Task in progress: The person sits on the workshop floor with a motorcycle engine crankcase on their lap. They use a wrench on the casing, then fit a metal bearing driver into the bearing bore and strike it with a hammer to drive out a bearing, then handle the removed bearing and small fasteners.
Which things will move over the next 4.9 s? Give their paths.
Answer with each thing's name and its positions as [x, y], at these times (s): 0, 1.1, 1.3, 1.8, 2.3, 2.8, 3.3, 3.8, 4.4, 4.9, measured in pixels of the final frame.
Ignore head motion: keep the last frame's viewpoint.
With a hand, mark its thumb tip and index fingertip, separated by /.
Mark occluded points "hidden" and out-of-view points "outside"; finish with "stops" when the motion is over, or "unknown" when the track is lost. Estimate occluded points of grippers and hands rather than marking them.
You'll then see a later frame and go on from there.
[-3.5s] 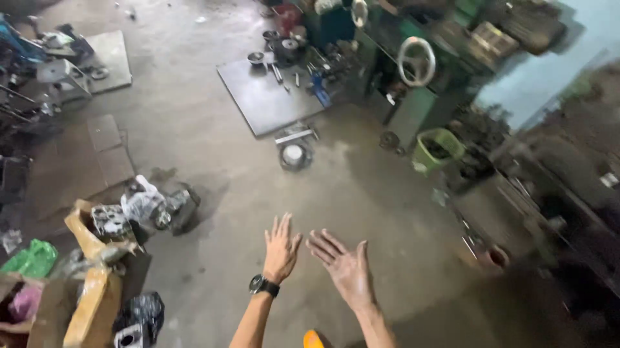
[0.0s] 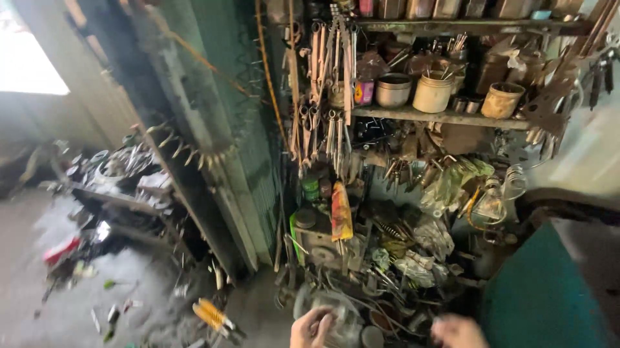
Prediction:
darker steel combination wrench: hidden [361, 60] [375, 47] [304, 123] [287, 131] [292, 128] [322, 100] [306, 102] [314, 98] [311, 101]
serrated V-shaped metal holding tool: [341, 53] [341, 53] [341, 53] [341, 53] [341, 53] [342, 59] [348, 60] [338, 57] [345, 61] [351, 73]
left hand: [327, 316]/[330, 311] [302, 153]/[307, 154] [302, 145]/[307, 145] [306, 115]/[318, 117] [288, 122]/[297, 129] [300, 124]/[301, 132] [327, 100]/[324, 91] [311, 102]/[310, 91] [320, 97]/[318, 89] [317, 98]/[315, 94]

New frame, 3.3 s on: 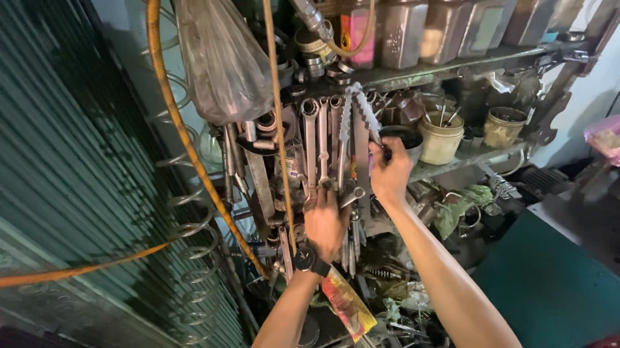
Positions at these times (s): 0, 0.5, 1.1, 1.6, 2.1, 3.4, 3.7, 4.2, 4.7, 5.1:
darker steel combination wrench: [334, 210] [324, 232] [330, 217] [317, 218] [322, 219] [377, 284] outside hidden outside outside
shiny silver combination wrench: hidden hidden hidden [370, 134] [369, 143] [502, 280] outside hidden hidden hidden
serrated V-shaped metal holding tool: [358, 135] [350, 138] [350, 138] [344, 145] [344, 145] hidden hidden hidden hidden hidden
left hand: [343, 207]/[331, 194] [332, 228]/[325, 211] [338, 210]/[330, 198] [324, 208]/[317, 203] [329, 210]/[323, 202] [395, 278]/[404, 284] outside unknown
right hand: [373, 143]/[380, 143] [358, 161]/[362, 161] [361, 150]/[367, 154] [371, 135]/[372, 135] [363, 146]/[364, 141] [496, 272]/[492, 276] outside unknown

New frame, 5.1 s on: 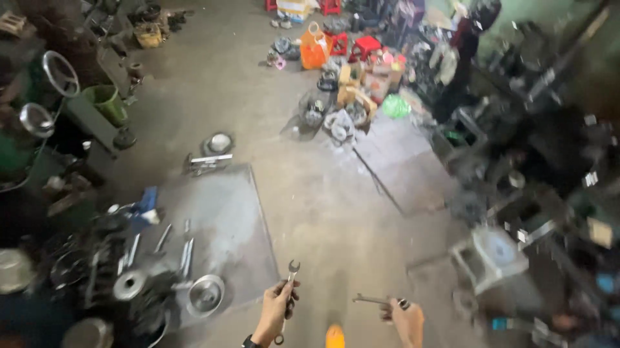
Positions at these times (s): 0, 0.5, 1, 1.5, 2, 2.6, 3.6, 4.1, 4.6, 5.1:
darker steel combination wrench: [287, 302] [263, 165] [249, 81] [208, 47] outside outside outside outside [330, 19] [332, 26]
shiny silver combination wrench: [381, 302] [326, 143] [294, 58] [249, 20] [256, 10] outside outside [304, 3] [316, 15] [329, 27]
left hand: [289, 285]/[297, 287] [261, 158]/[265, 160] [250, 76]/[252, 82] [215, 45]/[218, 49] outside outside outside outside [329, 18]/[330, 19] [333, 28]/[331, 31]
right hand: [393, 298]/[389, 304] [332, 146]/[327, 150] [292, 59]/[289, 62] [250, 20]/[249, 24] [256, 9]/[255, 13] outside outside outside/[302, 3] unknown

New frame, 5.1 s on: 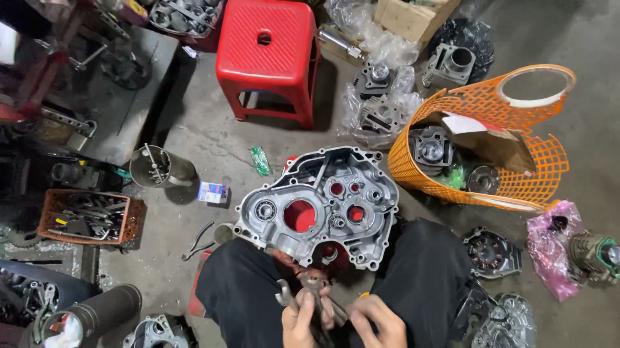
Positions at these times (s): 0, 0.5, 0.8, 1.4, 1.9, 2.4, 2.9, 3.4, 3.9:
darker steel combination wrench: [305, 319] [266, 309] [270, 231] [289, 211] [286, 218] stops
shiny silver combination wrench: [337, 309] [413, 291] [423, 275] [423, 283] [384, 217] [369, 198] [367, 197] [367, 197] [372, 248]
left hand: [314, 296]/[327, 289] [271, 298]/[292, 296] [296, 234]/[297, 223] [315, 223]/[317, 213] [317, 226]/[314, 217] stops
right hand: [348, 323]/[348, 320] [384, 292]/[378, 286] [424, 283]/[420, 268] [425, 288]/[420, 276] [404, 216]/[403, 210] [375, 192]/[378, 184] [371, 191]/[373, 182] [371, 195]/[373, 185] [386, 258]/[383, 261]

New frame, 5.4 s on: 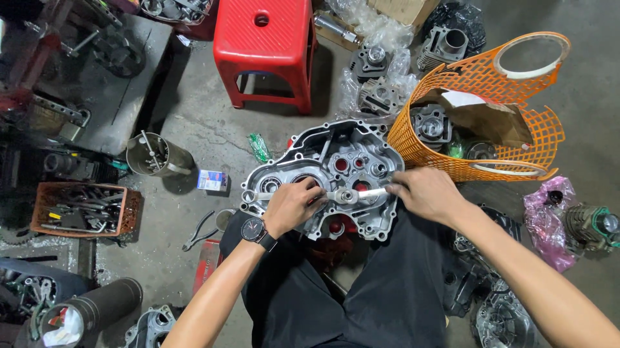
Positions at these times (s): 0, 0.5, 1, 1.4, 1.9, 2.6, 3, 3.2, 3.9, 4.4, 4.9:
darker steel combination wrench: [293, 196] [292, 196] [291, 197] [293, 196] [293, 197] [294, 196] [294, 195] [294, 196] [294, 197] [262, 215] [186, 325]
shiny silver combination wrench: [382, 191] [328, 238] [380, 204] [384, 193] [378, 222] [401, 203] [385, 192] [383, 193] [375, 239] [343, 220] [188, 319]
left hand: [325, 202]/[322, 196] [326, 203]/[321, 196] [327, 203]/[321, 196] [328, 203]/[322, 196] [325, 202]/[320, 195] [327, 203]/[323, 194] [328, 203]/[323, 195] [329, 203]/[323, 195] [327, 203]/[320, 197] [266, 196]/[266, 201] [191, 300]/[193, 297]
right hand: [391, 189]/[394, 187] [327, 245]/[314, 249] [403, 216]/[398, 206] [395, 193]/[395, 190] [386, 228]/[381, 232] [414, 210]/[411, 205] [389, 191]/[390, 188] [388, 192]/[389, 191] [376, 239]/[367, 242] [351, 237]/[344, 212] [215, 332]/[206, 311]

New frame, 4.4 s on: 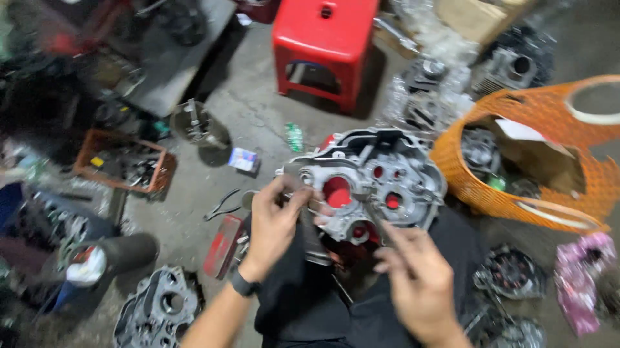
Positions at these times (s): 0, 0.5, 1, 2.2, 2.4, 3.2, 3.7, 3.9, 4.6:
darker steel combination wrench: [300, 208] [197, 292] [231, 307] [231, 307] [231, 307] [231, 307] hidden hidden hidden
shiny silver combination wrench: [383, 232] [201, 287] [241, 312] [241, 312] [241, 312] [241, 312] hidden hidden hidden
steel slide hammer with cylindrical weight: hidden hidden [272, 175] [283, 170] [263, 166] hidden [506, 299] [486, 286] [513, 271]
left hand: [308, 190]/[306, 195] [206, 270]/[208, 268] [251, 276]/[247, 264] [266, 187]/[272, 194] [250, 174]/[254, 182] [265, 290]/[276, 268] [382, 224]/[394, 217] [374, 223]/[391, 227] [398, 228]/[404, 214]
right hand: [385, 250]/[383, 223] [230, 308]/[226, 286] [264, 315]/[262, 305] [323, 321]/[323, 312] [320, 328]/[317, 321] [295, 181]/[314, 158] [397, 222]/[420, 200] [377, 215]/[401, 199] [406, 208]/[435, 192]

